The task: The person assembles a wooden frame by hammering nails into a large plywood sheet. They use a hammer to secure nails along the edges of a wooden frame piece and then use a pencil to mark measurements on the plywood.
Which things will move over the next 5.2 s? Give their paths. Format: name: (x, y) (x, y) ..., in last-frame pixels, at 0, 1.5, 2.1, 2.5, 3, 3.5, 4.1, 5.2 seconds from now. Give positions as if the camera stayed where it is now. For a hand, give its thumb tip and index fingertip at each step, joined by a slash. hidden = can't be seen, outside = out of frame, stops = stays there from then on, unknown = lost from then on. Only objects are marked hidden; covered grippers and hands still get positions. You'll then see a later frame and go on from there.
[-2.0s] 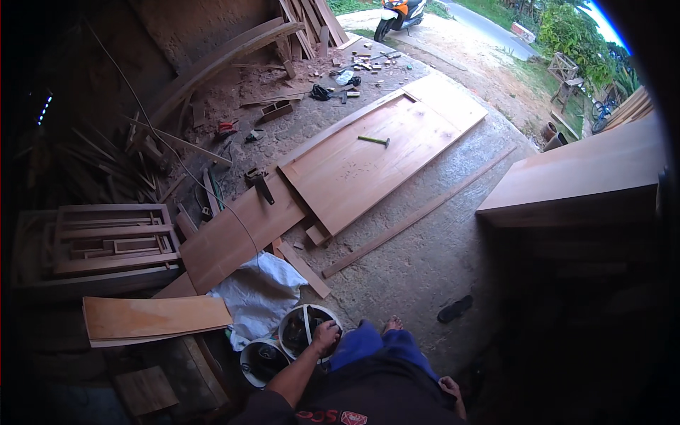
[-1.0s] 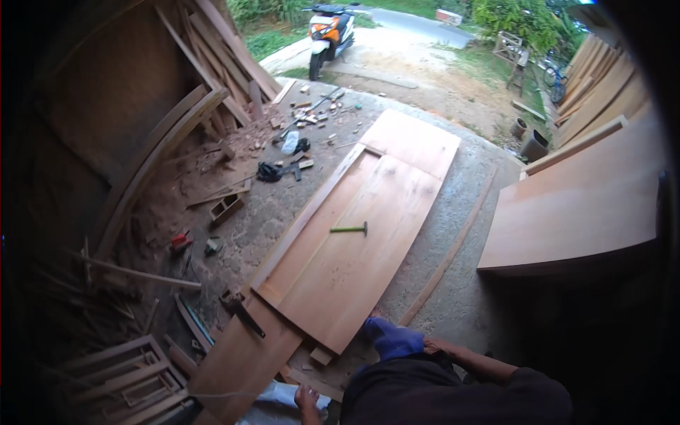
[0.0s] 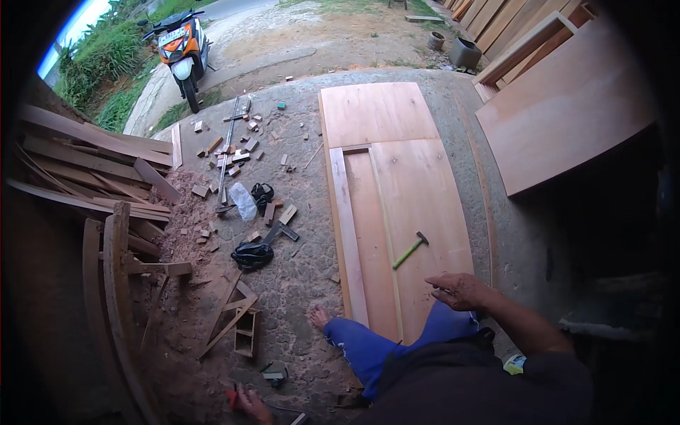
hammer with green handle: (411, 250) (411, 250) (420, 248) (430, 268) (441, 300) (425, 279) (398, 248) (396, 236)
left hand: (256, 393)/(247, 385) (323, 245)/(324, 246) (407, 244)/(406, 244) (428, 250)/(428, 249) (423, 272)/(428, 271) (400, 234)/(402, 233) (394, 217)/(396, 215) (397, 230)/(400, 224)
right hand: (443, 297)/(437, 283) (348, 314)/(350, 312) (401, 257)/(408, 253) (424, 271)/(428, 271) (435, 303)/(441, 302) (419, 285)/(425, 283) (391, 255)/(398, 254) (385, 252)/(397, 245)

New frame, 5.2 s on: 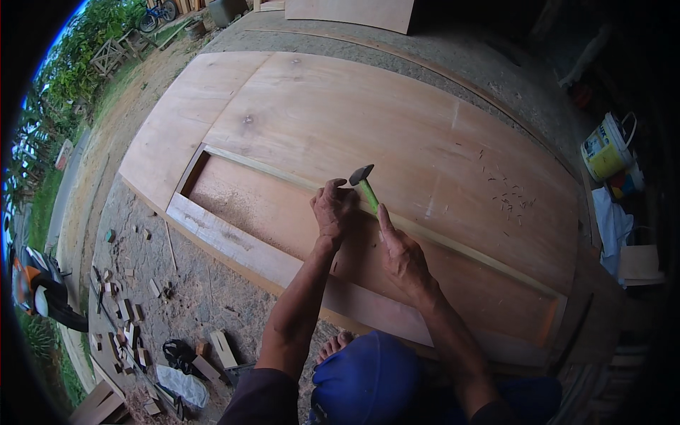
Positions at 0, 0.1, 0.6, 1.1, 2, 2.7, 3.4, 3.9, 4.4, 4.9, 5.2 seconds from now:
hammer with green handle: (370, 195) (371, 196) (383, 180) (366, 202) (505, 201) (563, 297) (567, 302) (545, 293) (518, 280) (507, 263) (508, 264)
small metal nail: hidden hidden hidden hidden hidden hidden (509, 231) (485, 232) (457, 233) stops
left hand: (354, 194)/(346, 182) (355, 195)/(347, 183) (339, 190)/(330, 172) unknown
right hand: (386, 240)/(386, 207) (385, 239)/(385, 206) (386, 231)/(394, 195) (381, 240)/(379, 207) (501, 238)/(505, 201) (537, 312)/(548, 296) (534, 317)/(549, 299) (518, 314)/(531, 294) (488, 305)/(504, 279) (481, 294)/(494, 265) (483, 294)/(495, 263)

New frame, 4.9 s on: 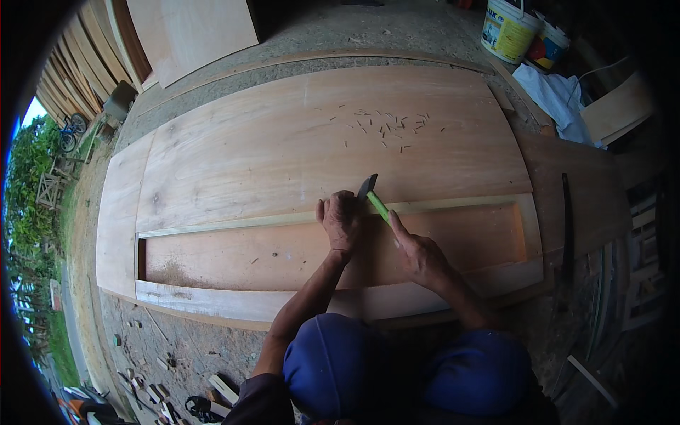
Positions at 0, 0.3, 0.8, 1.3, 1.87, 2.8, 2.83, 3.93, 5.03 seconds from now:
hammer with green handle: (378, 205) (376, 205) (390, 194) (372, 200) (459, 203) (477, 214) (477, 215) (487, 224) (488, 173)
left hand: (355, 208)/(352, 196) (353, 208)/(348, 193) (346, 207)/(338, 189) (349, 210)/(340, 193) (367, 159)/(366, 156) (412, 190)/(418, 184) (412, 188)/(417, 181) (418, 234)/(424, 226) (472, 194)/(468, 183)
right hand: (400, 244)/(395, 209) (400, 243)/(393, 207) (396, 239)/(395, 201) (404, 246)/(391, 213) (459, 234)/(469, 206) (474, 251)/(485, 223) (473, 251)/(485, 222) (478, 255)/(496, 229) (477, 189)/(470, 198)

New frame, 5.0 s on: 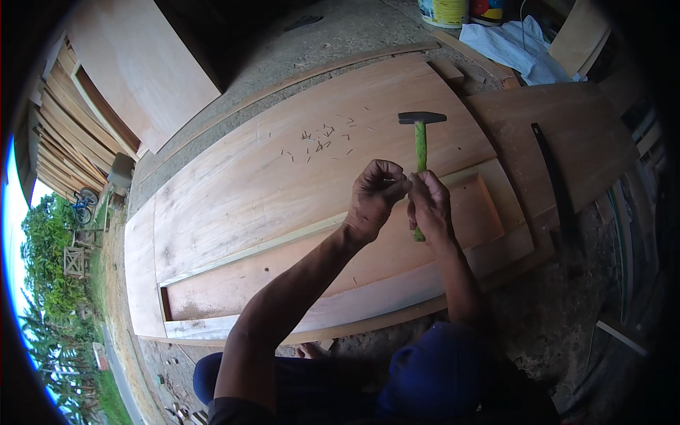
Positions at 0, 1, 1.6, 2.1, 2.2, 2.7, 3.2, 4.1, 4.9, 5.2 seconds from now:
hammer with green handle: (421, 157) (415, 196) (383, 194) (381, 204) (382, 193) (388, 207) (441, 202) (471, 211) (447, 184) (448, 184)
small metal nail: (397, 181) (371, 196) (368, 194) hidden hidden hidden hidden hidden hidden hidden
left hand: (407, 185)/(400, 174) (373, 197)/(366, 195) (372, 202)/(362, 189) (362, 200)/(353, 186) (362, 201)/(354, 187) (368, 202)/(360, 189) (342, 162)/(337, 161) (425, 174)/(421, 165) (431, 181)/(425, 169) (431, 181)/(420, 158)
right hand: (412, 177)/(409, 189) (416, 232)/(419, 204) (405, 235)/(399, 200) (406, 238)/(401, 206) (404, 237)/(398, 203) (413, 238)/(404, 206) (434, 233)/(448, 206) (460, 238)/(476, 215) (458, 221)/(462, 188) (459, 220)/(462, 186)

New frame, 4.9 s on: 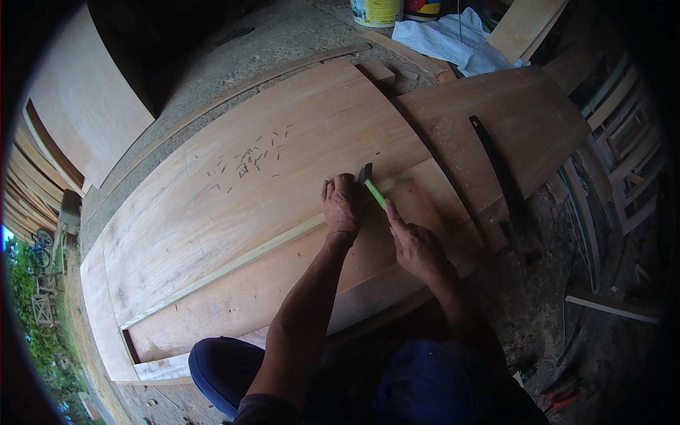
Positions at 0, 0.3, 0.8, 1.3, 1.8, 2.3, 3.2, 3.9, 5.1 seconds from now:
hammer with green handle: (376, 194) (377, 194) (389, 191) (389, 179) (421, 203) (448, 210) (446, 212) (441, 162) (438, 167)
left hand: (362, 191)/(353, 179) (361, 191)/(347, 169) (357, 192)/(345, 172) (343, 192)/(338, 176) (272, 167)/(263, 168) (334, 158)/(331, 149) (415, 155)/(411, 151) (422, 157)/(416, 154) (419, 161)/(414, 147)
right hand: (394, 231)/(393, 197) (394, 229)/(393, 195) (394, 232)/(394, 198) (400, 221)/(402, 188) (417, 236)/(429, 208) (431, 238)/(449, 218) (430, 236)/(447, 219) (441, 204)/(452, 173) (446, 205)/(455, 173)

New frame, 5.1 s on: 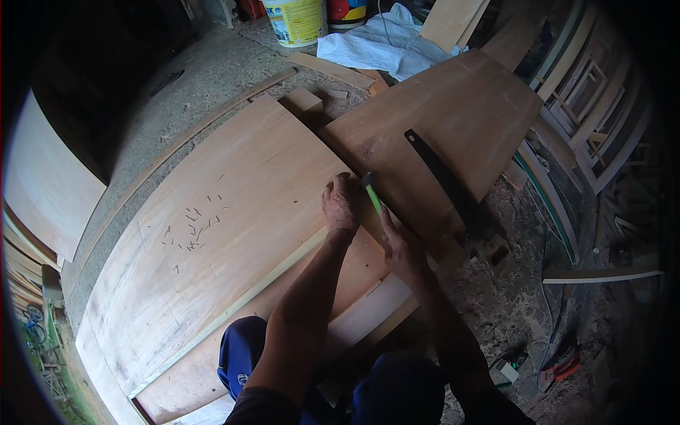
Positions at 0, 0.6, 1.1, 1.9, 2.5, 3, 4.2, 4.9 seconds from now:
hammer with green handle: (374, 199) (363, 192) (394, 182) (396, 185) (398, 194) (296, 110) (276, 92) (299, 115)
left hand: (357, 191)/(349, 177) (352, 191)/(344, 178) (212, 205)/(211, 201) (243, 153)/(245, 152) (280, 112)/(277, 110) (281, 112)/(276, 108) (282, 112)/(267, 108) (276, 115)/(268, 109)
right hand: (391, 235)/(392, 202) (384, 231)/(377, 198) (390, 211)/(400, 186) (392, 218)/(402, 195) (390, 228)/(403, 204) (310, 135)/(308, 113) (298, 112)/(289, 90) (308, 139)/(306, 117)

